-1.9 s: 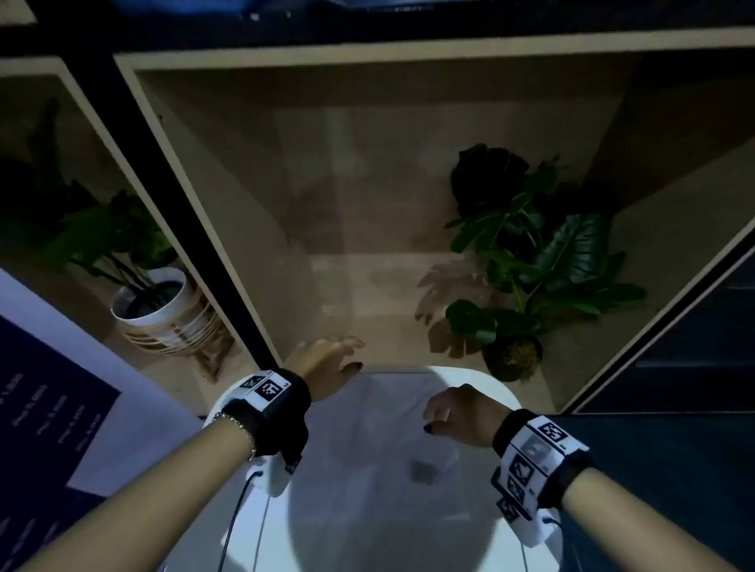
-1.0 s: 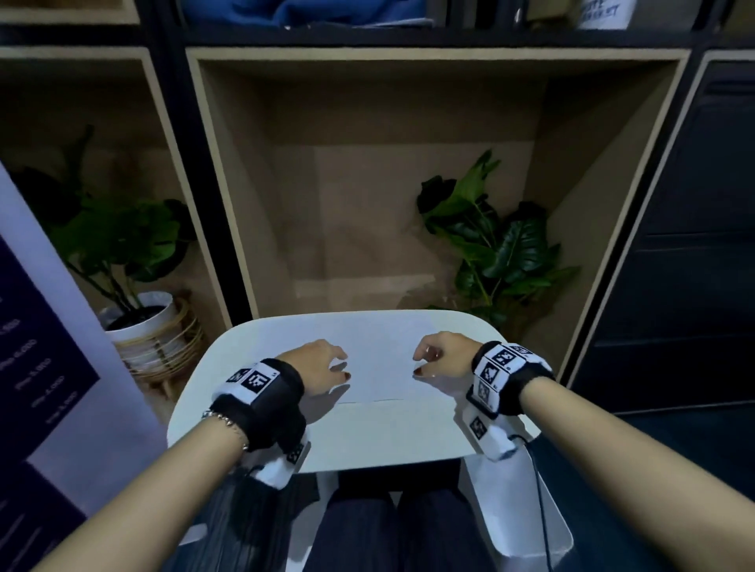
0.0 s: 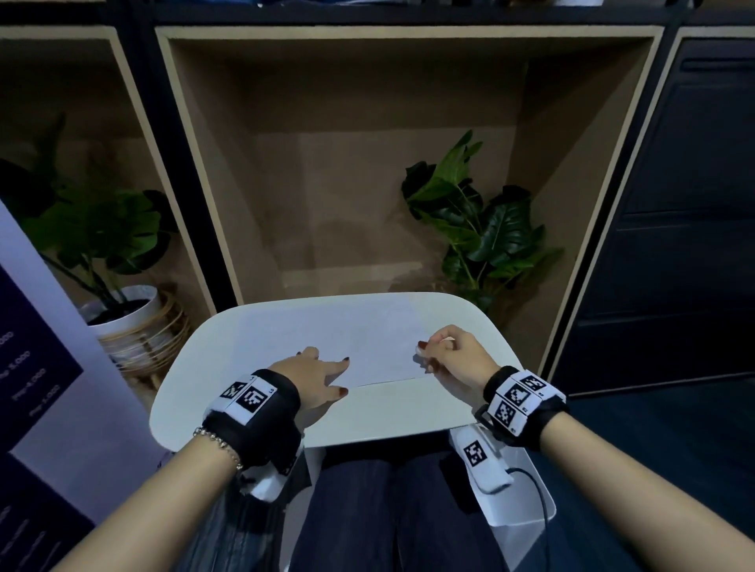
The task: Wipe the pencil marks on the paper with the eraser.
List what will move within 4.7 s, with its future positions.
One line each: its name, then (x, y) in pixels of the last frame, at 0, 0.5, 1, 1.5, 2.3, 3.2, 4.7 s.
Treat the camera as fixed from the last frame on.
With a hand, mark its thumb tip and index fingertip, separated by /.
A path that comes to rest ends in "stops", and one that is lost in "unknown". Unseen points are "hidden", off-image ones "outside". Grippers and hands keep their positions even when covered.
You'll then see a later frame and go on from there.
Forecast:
left hand: (345, 386)/(346, 358) (348, 393)/(352, 360) (378, 370)/(371, 337) (393, 368)/(383, 332) (402, 374)/(394, 338) (397, 378)/(400, 339) (399, 381)/(406, 340)
right hand: (421, 347)/(433, 347) (421, 352)/(428, 357) (431, 351)/(435, 356) (436, 354)/(433, 356) (417, 345)/(419, 346) (415, 350)/(415, 355) (408, 363)/(411, 364)

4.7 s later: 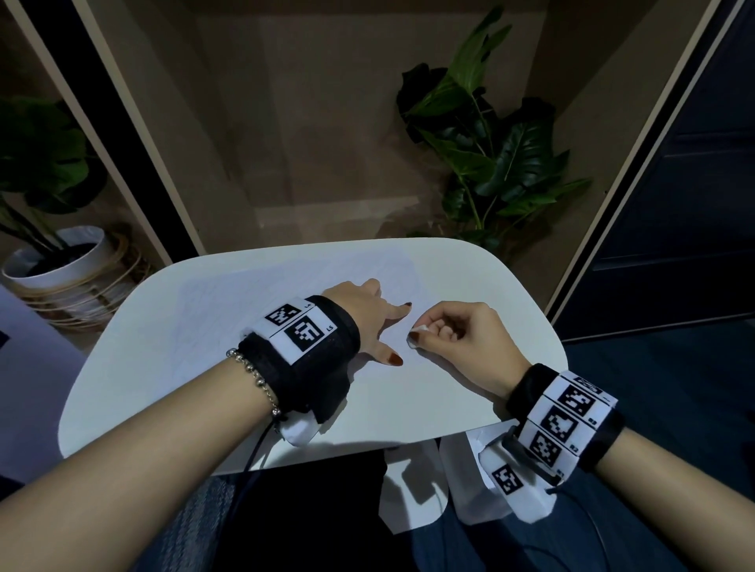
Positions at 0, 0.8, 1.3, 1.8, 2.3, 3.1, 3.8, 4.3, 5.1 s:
small white eraser: (414, 337) (415, 333) (419, 337) (430, 366) (413, 361) (422, 357) (441, 333) (437, 375) (423, 363)
white paper sheet with pencil marks: (295, 313) (295, 313) (296, 325) (309, 336) stops
left hand: (402, 359)/(409, 302) (404, 361)/(411, 303) (397, 382)/(398, 347) (419, 394)/(399, 359) (402, 380)/(395, 364) (417, 395)/(403, 345) (423, 403)/(407, 341) (415, 427)/(421, 367) (431, 471)/(434, 387)
right hand: (414, 338)/(418, 339) (414, 332)/(417, 334) (419, 336)/(422, 338) (434, 358)/(434, 364) (419, 354)/(420, 359) (423, 355)/(427, 358) (444, 330)/(443, 327) (441, 375)/(438, 373) (425, 364)/(423, 363)

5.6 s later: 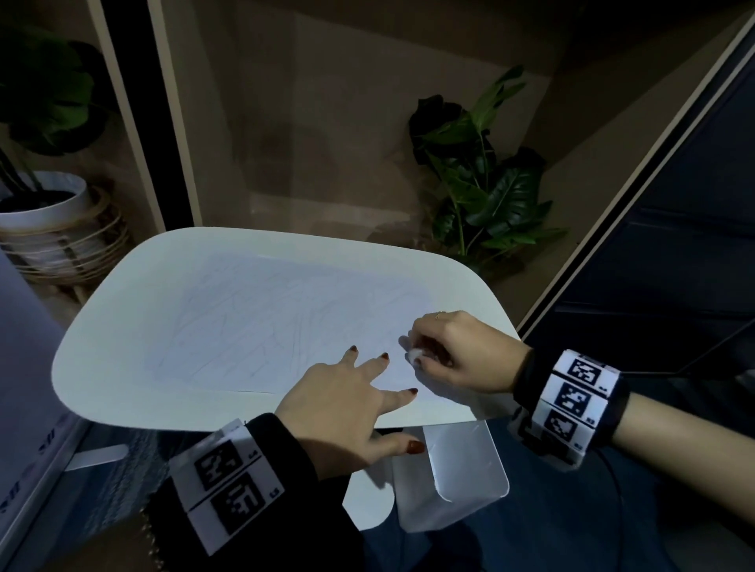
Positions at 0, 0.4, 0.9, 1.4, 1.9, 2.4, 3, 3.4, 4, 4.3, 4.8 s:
small white eraser: (414, 355) (415, 358) (423, 348) (417, 362) (418, 354) (405, 372) (409, 377) (419, 369) (428, 376) (422, 369) (436, 344)
left hand: (420, 441)/(426, 381) (413, 447)/(424, 381) (414, 456)/(429, 388) (409, 451)/(424, 386) (409, 453)/(426, 387) (410, 455)/(426, 388) (409, 457)/(426, 387) (408, 457)/(427, 387) (406, 458)/(426, 388) stops
right hand: (416, 355)/(422, 352) (415, 357)/(414, 355) (425, 346)/(426, 346) (420, 362)/(419, 363) (417, 353)/(422, 352) (401, 369)/(406, 373) (401, 376)/(409, 381) (419, 366)/(427, 372) (422, 378)/(437, 375) (421, 370)/(433, 371) (435, 344)/(438, 346)

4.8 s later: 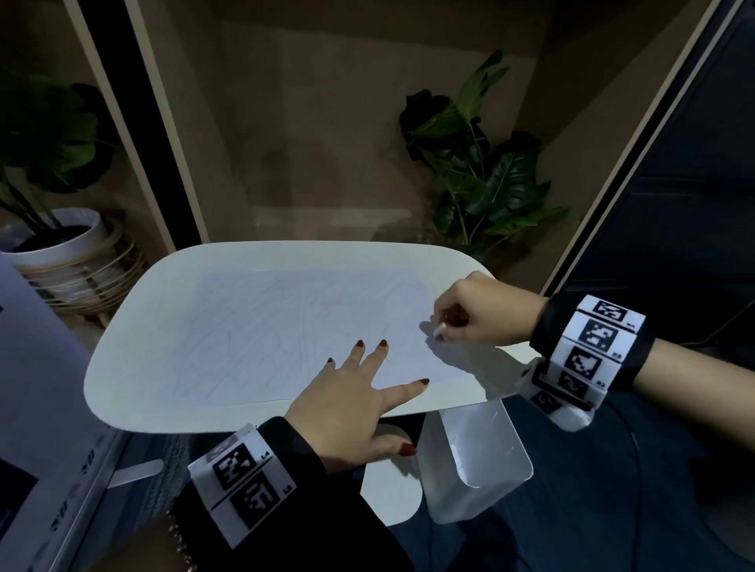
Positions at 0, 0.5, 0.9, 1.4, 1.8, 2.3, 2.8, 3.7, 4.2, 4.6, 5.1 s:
small white eraser: (439, 331) (438, 344) (438, 348) (419, 369) (403, 370) (394, 385) (406, 369) (402, 375) (395, 392) (406, 362) (392, 385)
white paper sheet with pencil marks: (303, 331) (303, 331) (310, 330) (334, 310) (332, 311) stops
left hand: (413, 439)/(431, 373) (415, 442)/(429, 375) (413, 437)/(423, 375) (384, 389)/(379, 346) (369, 379)/(383, 342) (369, 380)/(384, 341) (370, 377)/(384, 338) (370, 378)/(394, 344) (369, 380)/(392, 342) (368, 379)/(392, 340) (368, 384)/(382, 336)
right hand: (437, 331)/(441, 333) (441, 340)/(443, 342) (440, 343)/(440, 345) (418, 362)/(418, 365) (404, 365)/(405, 370) (393, 382)/(397, 384) (404, 364)/(408, 368) (403, 366)/(404, 371) (399, 384)/(397, 390) (408, 358)/(406, 365) (392, 374)/(392, 382)

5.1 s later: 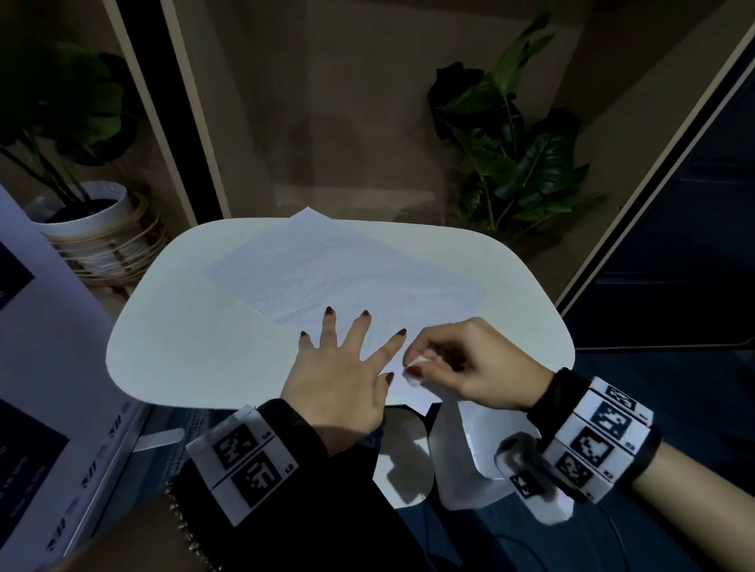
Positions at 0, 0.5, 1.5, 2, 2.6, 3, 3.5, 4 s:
small white eraser: (414, 373) (408, 355) (411, 366) (411, 367) (409, 366) (415, 336) (422, 324) (438, 268)
white paper sheet with pencil marks: (348, 292) (348, 292) (348, 292) (348, 292) (348, 292) (349, 294) (352, 279) (340, 265)
left hand: (389, 370)/(405, 320) (388, 370)/(398, 319) (387, 371)/(398, 319) (388, 372)/(397, 321) (386, 372)/(395, 323) (377, 361)/(382, 315) (396, 343)/(399, 300) (403, 319)/(396, 278)
right hand: (415, 361)/(414, 369) (407, 349)/(412, 352) (410, 355)/(411, 360) (409, 357)/(410, 360) (407, 354)/(407, 358) (418, 329)/(419, 337) (422, 316)/(428, 325) (446, 262)/(444, 267)

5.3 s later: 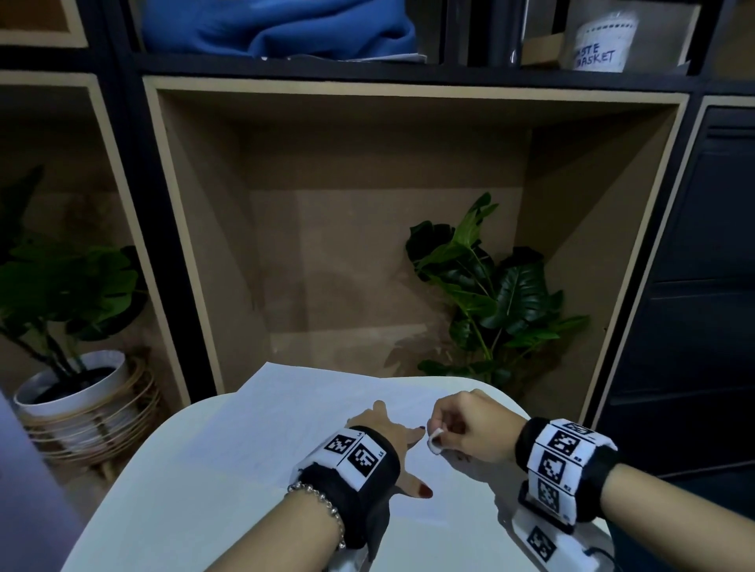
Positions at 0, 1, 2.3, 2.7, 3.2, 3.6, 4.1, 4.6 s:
small white eraser: (435, 441) (434, 441) (402, 447) (403, 442) (399, 468) (398, 473) (400, 452) (397, 460)
left hand: (429, 493)/(423, 426) (429, 492)/(430, 418) (403, 503)/(376, 411) (403, 505)/(379, 410) (403, 509)/(398, 429) stops
right hand: (433, 440)/(437, 439) (433, 442)/(433, 443) (399, 448)/(406, 445) (404, 445)/(411, 441) (398, 475)/(400, 470) (402, 481)/(403, 476) (399, 461)/(404, 452) (397, 469)/(399, 459)

